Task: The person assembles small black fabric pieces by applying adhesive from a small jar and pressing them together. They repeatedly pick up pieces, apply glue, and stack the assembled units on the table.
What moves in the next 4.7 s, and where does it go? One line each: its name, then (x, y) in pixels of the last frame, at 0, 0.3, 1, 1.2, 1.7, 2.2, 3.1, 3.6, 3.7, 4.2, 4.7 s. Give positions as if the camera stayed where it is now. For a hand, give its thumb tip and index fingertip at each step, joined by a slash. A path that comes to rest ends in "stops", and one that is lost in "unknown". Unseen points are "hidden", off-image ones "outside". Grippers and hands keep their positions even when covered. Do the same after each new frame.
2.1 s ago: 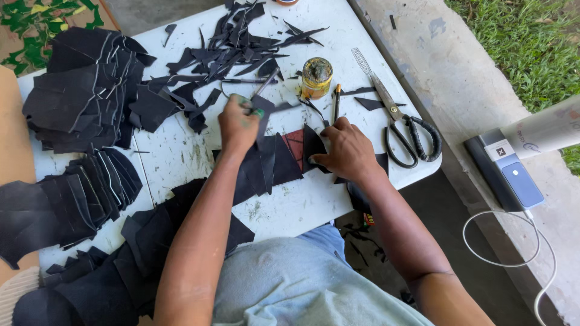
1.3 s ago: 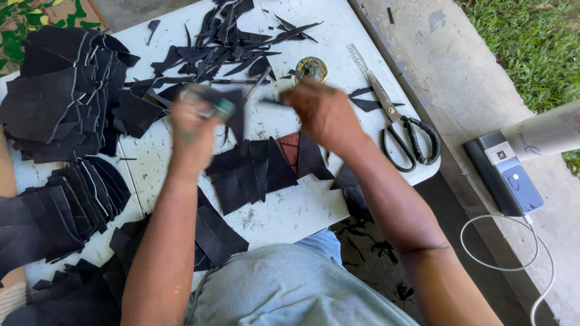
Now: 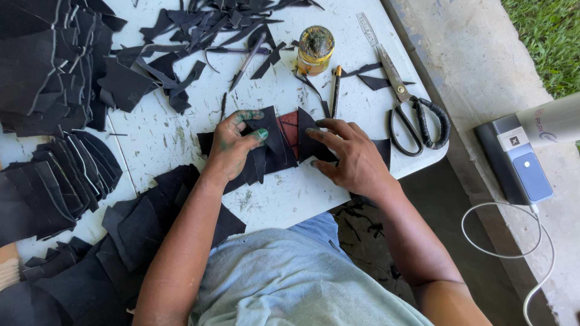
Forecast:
pointed black fabric piece: (266, 131) (276, 128) (285, 130) (285, 130) (285, 130) (285, 123) (287, 128) (275, 133) (278, 130) (283, 143) (281, 138)
curved black fabric piece: (309, 134) (306, 132) (308, 133) (307, 133) (307, 133) (306, 140) (319, 153) (314, 148) (315, 155) (325, 173) (320, 166)
left hand: (264, 134)/(262, 119) (273, 133)/(271, 111) (282, 135)/(283, 111) (282, 134)/(284, 109) (281, 133)/(283, 110) (292, 121)/(269, 86) (300, 124)/(295, 94) (287, 121)/(275, 92) (291, 135)/(277, 96) (294, 148)/(285, 105) (297, 139)/(276, 93)
right hand: (318, 165)/(312, 134) (317, 160)/(308, 148) (319, 162)/(309, 141) (321, 161)/(308, 129) (319, 162)/(308, 127) (318, 162)/(310, 131) (319, 129)/(318, 113) (312, 148)/(321, 99) (314, 147)/(317, 100) (318, 153)/(309, 123) (313, 143)/(317, 104)

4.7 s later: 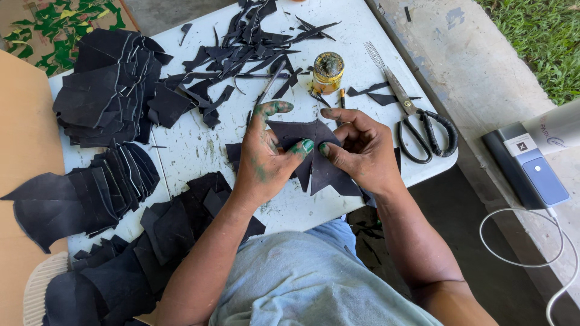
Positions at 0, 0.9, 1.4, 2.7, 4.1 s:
pointed black fabric piece: (295, 145) (296, 134) (293, 125) (296, 138) (331, 154)
curved black fabric piece: (328, 165) (329, 140) (327, 135) (330, 146) (343, 164)
black patchwork fabric panel: (234, 156) (234, 156) (234, 156) (234, 156) (265, 156)
left hand: (308, 144)/(289, 106) (306, 154)/(289, 116) (304, 161)/(296, 129) (310, 156)/(306, 145) (290, 135)/(288, 115)
right hand: (323, 149)/(326, 115) (323, 157)/(326, 114) (326, 162)/(329, 112) (323, 165)/(332, 118) (337, 187)/(334, 156)

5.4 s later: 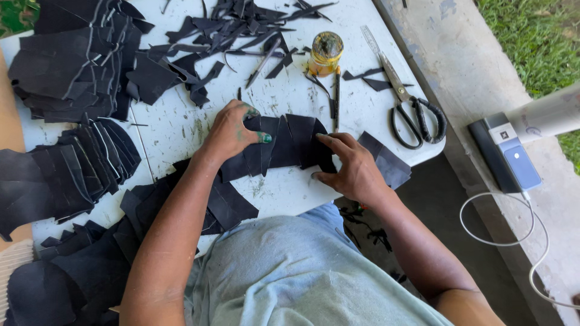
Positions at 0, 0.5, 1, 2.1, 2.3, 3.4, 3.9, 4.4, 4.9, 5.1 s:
black patchwork fabric panel: (258, 147) (257, 150) (258, 150) (207, 181) (72, 203) outside stops
angular dark fabric offcuts: (387, 163) (387, 163) (387, 163) (387, 163) (387, 163) (371, 177) (369, 165) (296, 133) (334, 155) (337, 154)
small jagged black fabric piece: (150, 78) (150, 78) (150, 78) (150, 78) (150, 78) (150, 78) (184, 102) (214, 124) (249, 118) (251, 110)
left hand: (266, 139)/(253, 113) (259, 129)/(255, 111) (265, 124)/(263, 114) (229, 146)/(234, 84) (81, 174)/(84, 120) (145, 122)/(141, 78) outside (268, 141)/(259, 117) (256, 149)/(236, 114) (249, 132)/(240, 116)
right hand: (318, 176)/(319, 135) (324, 181)/(329, 137) (313, 194)/(317, 139) (330, 153)/(343, 107) (351, 143)/(362, 101) (374, 177)/(375, 126) (373, 160)/(370, 140) (322, 122)/(316, 119) (344, 130)/(343, 120) (348, 132)/(347, 124)

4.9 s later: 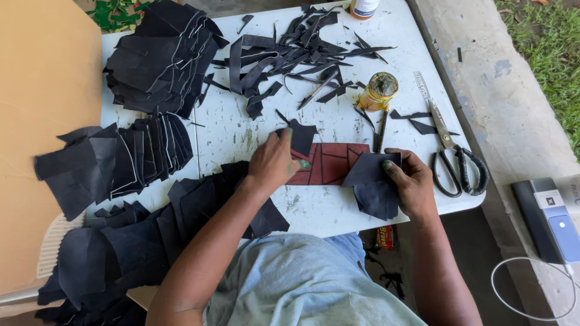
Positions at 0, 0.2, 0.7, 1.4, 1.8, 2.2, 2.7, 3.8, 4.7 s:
angular dark fabric offcuts: (373, 184) (377, 183) (376, 179) (369, 176) (366, 178) (366, 174) (368, 172) (310, 150) (240, 58)
small jagged black fabric piece: (301, 137) (304, 130) (314, 130) (297, 132) (295, 129) (245, 71) hidden (310, 107) (310, 107)
gray pen: (317, 91) (317, 91) (317, 91) (317, 91) (317, 91) (317, 91) (317, 91) (317, 91) (314, 78)
left hand: (299, 166)/(287, 132) (295, 150)/(289, 135) (315, 155)/(309, 113) (275, 131)/(290, 115) (277, 126)/(283, 115) (250, 92)/(241, 85) unknown
right hand: (387, 163)/(386, 153) (389, 165)/(389, 157) (388, 166)/(389, 157) (391, 167)/(390, 158) (382, 173)/(389, 157) (383, 172)/(388, 156) (386, 173)/(391, 158) (348, 148)/(347, 134) (334, 80)/(329, 70)

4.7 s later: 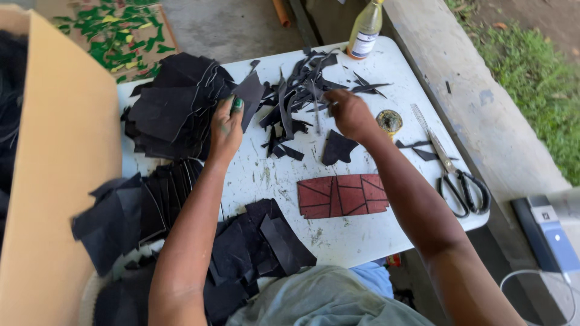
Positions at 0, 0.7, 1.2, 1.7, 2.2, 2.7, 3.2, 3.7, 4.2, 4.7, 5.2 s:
angular dark fabric offcuts: (247, 98) (279, 109) (290, 80) (306, 83) (306, 83) (306, 83) hidden hidden hidden hidden hidden
small jagged black fabric piece: (338, 148) (329, 123) (326, 85) hidden hidden hidden hidden hidden hidden hidden hidden
red patterned template: (343, 196) (343, 196) (343, 196) (346, 185) (329, 176) (340, 145) (360, 145) stops
small glass glue jar: (388, 127) (388, 127) (388, 127) (388, 127) (388, 127) (393, 114) (400, 245) (369, 185) stops
crusty round jar lid: (390, 120) (390, 120) (390, 120) (390, 120) (390, 120) (396, 105) (412, 229) (410, 208) (415, 205) stops
gray pen: (317, 110) (325, 146) (319, 121) (394, 166) (408, 158) (425, 177) stops
black pencil with orange end: (387, 150) (387, 150) (387, 150) (387, 150) (403, 148) (412, 150) (420, 152) stops
left hand: (238, 106)/(239, 99) (287, 166)/(261, 111) (297, 132)/(268, 90) (331, 207)/(316, 159) (325, 200)/(320, 163) (339, 166)/(335, 139) (405, 271)/(405, 203) (379, 210)/(364, 160) (278, 137)/(277, 110) (229, 245)/(215, 223) (249, 216)/(250, 191)
right hand: (334, 109)/(327, 100) (335, 155)/(331, 138) (313, 125)/(321, 105) (396, 175)/(398, 159) (419, 175)/(421, 160) (380, 121)/(393, 89) (425, 239)/(411, 217) (406, 221)/(422, 176) (360, 242)/(355, 217) (283, 225)/(266, 187) (290, 229)/(284, 205)

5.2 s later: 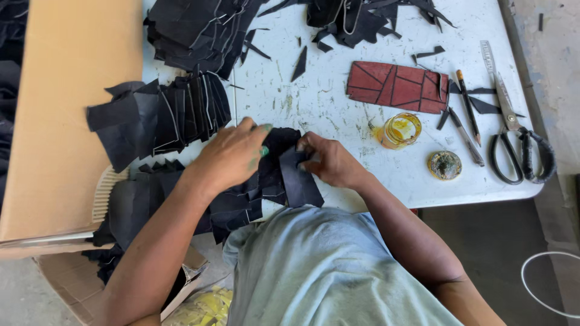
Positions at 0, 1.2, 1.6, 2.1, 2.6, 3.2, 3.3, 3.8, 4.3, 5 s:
small glass glue jar: (400, 131) (400, 131) (400, 131) (400, 131) (400, 131) (400, 131) (400, 131) (393, 143) (419, 145) (419, 145)
stack of black fabric panels: (285, 168) (319, 167) (317, 173) (316, 174) (321, 177) (331, 177) (326, 170) (348, 138) (355, 141) (359, 152)
left hand: (262, 146)/(267, 122) (297, 151)/(287, 130) (294, 156)/(285, 146) (293, 157)/(282, 151) (305, 175)/(294, 147) (317, 174)/(306, 148) (314, 165)/(301, 150) (326, 151)/(314, 149) (332, 159)/(319, 165) (337, 161)/(322, 169)
right hand: (302, 168)/(300, 143) (350, 173)/(360, 156) (354, 189)/(358, 173) (359, 194)/(353, 179) (363, 185)/(370, 157) (378, 179)/(380, 165) (397, 174)/(404, 145) (399, 171)/(390, 148) (437, 193)/(439, 141) (405, 171)/(417, 121)

